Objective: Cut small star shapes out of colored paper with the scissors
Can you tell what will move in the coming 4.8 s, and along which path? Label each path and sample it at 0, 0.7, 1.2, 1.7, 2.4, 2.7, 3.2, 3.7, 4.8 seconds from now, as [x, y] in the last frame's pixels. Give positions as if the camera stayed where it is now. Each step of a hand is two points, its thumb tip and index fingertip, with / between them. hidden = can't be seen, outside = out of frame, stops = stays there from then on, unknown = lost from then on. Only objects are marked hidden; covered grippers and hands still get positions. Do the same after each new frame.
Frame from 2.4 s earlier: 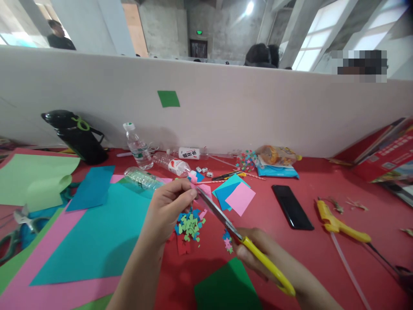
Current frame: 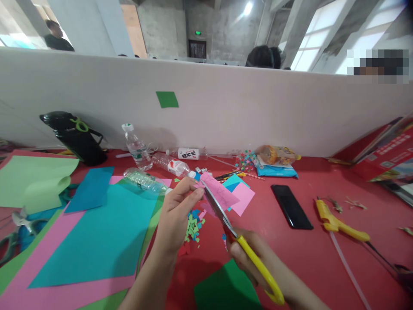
yellow-handled scissors: [239, 239] [239, 237] [272, 205] [267, 199] [284, 190] [280, 192] [273, 195] [267, 196] [283, 198]
pink paper with drawn stars: [219, 193] [219, 192] [236, 215] [242, 213] [254, 199] [252, 201] [246, 208] [242, 220] [236, 206]
left hand: [202, 188]/[202, 198] [203, 188]/[203, 197] [224, 200]/[223, 211] [232, 199]/[231, 208] [233, 228]/[232, 233] [232, 227]/[227, 233] [227, 193]/[230, 203] [240, 219]/[237, 212] [249, 214]/[250, 233]
right hand: [230, 242]/[238, 258] [228, 240]/[240, 254] [249, 208]/[255, 218] [248, 206]/[257, 217] [263, 198]/[272, 205] [261, 200]/[269, 206] [255, 205]/[263, 210] [251, 206]/[259, 213] [258, 203]/[261, 214]

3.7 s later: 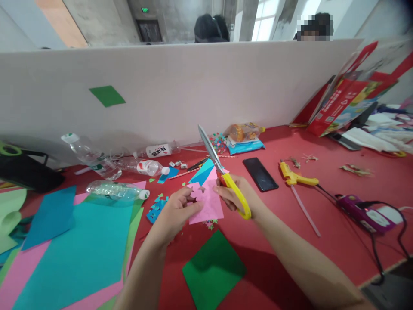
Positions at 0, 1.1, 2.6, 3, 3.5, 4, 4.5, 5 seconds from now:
yellow-handled scissors: [225, 175] [235, 173] [213, 212] [213, 211] [212, 211] [213, 211] [212, 214] [211, 215]
pink paper with drawn stars: [206, 202] [196, 192] [146, 193] [147, 192] [146, 191] [147, 190] [140, 192] [139, 193]
left hand: [205, 202]/[203, 197] [209, 196]/[212, 211] [160, 187]/[158, 209] [161, 188]/[158, 207] [162, 187]/[157, 205] [162, 188]/[158, 204] [157, 191]/[149, 212] [157, 192]/[149, 211]
right hand: [212, 188]/[221, 192] [214, 184]/[220, 192] [202, 226]/[216, 229] [200, 224]/[215, 229] [200, 222]/[216, 229] [202, 220]/[215, 230] [199, 222]/[216, 231] [199, 223]/[215, 229]

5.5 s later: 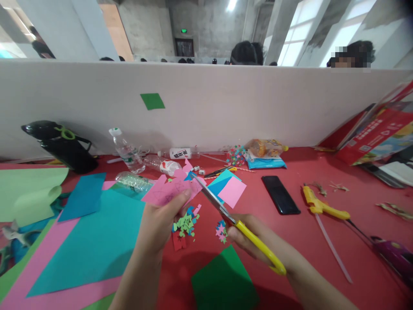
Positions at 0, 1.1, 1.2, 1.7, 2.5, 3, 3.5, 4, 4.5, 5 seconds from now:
yellow-handled scissors: [237, 224] [238, 224] [239, 224] [240, 223] [242, 219] [232, 230] [230, 235] stops
pink paper with drawn stars: [174, 188] [189, 196] [189, 196] [188, 195] [182, 169] [165, 185] [165, 165] [175, 157] stops
left hand: [188, 190]/[180, 207] [204, 190]/[201, 212] [204, 190]/[202, 211] [204, 190]/[201, 213] [195, 195]/[193, 189] [189, 184]/[193, 200] [182, 181]/[184, 190] [180, 182]/[183, 189] [179, 183]/[180, 195] [178, 183]/[179, 194]
right hand: [226, 229]/[236, 240] [228, 227]/[238, 251] [228, 227]/[237, 251] [228, 225]/[240, 244] [229, 220]/[239, 243] [218, 233]/[230, 250] [216, 242]/[232, 250] stops

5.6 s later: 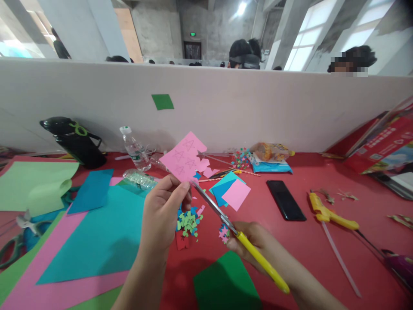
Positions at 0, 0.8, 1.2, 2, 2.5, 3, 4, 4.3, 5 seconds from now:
pink paper with drawn stars: [185, 158] [180, 161] [176, 168] [175, 173] [174, 173] [181, 160] [203, 167] [205, 168] [208, 171]
left hand: [186, 182]/[188, 193] [191, 185]/[192, 193] [195, 186]/[199, 196] [197, 185]/[200, 201] [197, 185]/[199, 202] [185, 183]/[183, 193] [186, 182]/[188, 190] [187, 183]/[189, 191] [189, 185]/[190, 192]
right hand: [221, 241]/[239, 248] [233, 242]/[243, 253] [230, 240]/[241, 255] [224, 235]/[235, 259] [218, 236]/[238, 254] [227, 244]/[240, 252] [227, 244]/[241, 252] [225, 243]/[240, 254] [225, 246]/[242, 251]

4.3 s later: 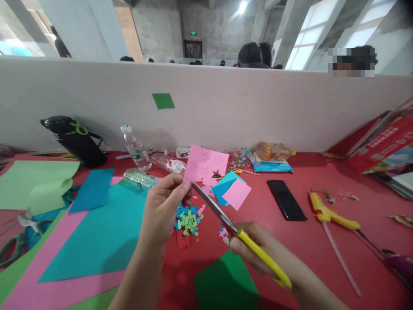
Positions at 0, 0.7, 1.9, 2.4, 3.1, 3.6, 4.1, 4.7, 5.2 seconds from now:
pink paper with drawn stars: [206, 167] [209, 170] [208, 171] [196, 157] [198, 158] [201, 158] [209, 170] [211, 182] [209, 190]

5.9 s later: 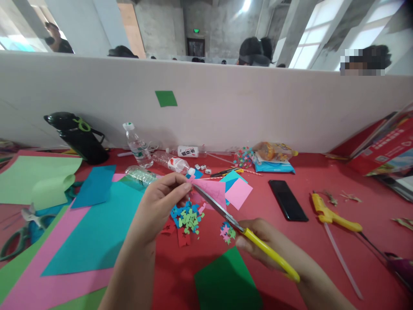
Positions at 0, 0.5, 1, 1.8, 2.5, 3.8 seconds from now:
yellow-handled scissors: [245, 232] [244, 233] [243, 233] [245, 230] [242, 231] [237, 233]
pink paper with drawn stars: [211, 193] [211, 194] [210, 196] [214, 192] [221, 182] [220, 173]
left hand: [189, 184]/[190, 189] [188, 184]/[189, 190] [189, 185]/[189, 194] [190, 182]/[191, 190] [196, 183]/[200, 192] [198, 181]/[201, 190]
right hand: [233, 240]/[250, 248] [234, 244]/[249, 249] [231, 242]/[247, 247] [235, 240]/[249, 249] [230, 242]/[241, 251] [219, 237]/[238, 253]

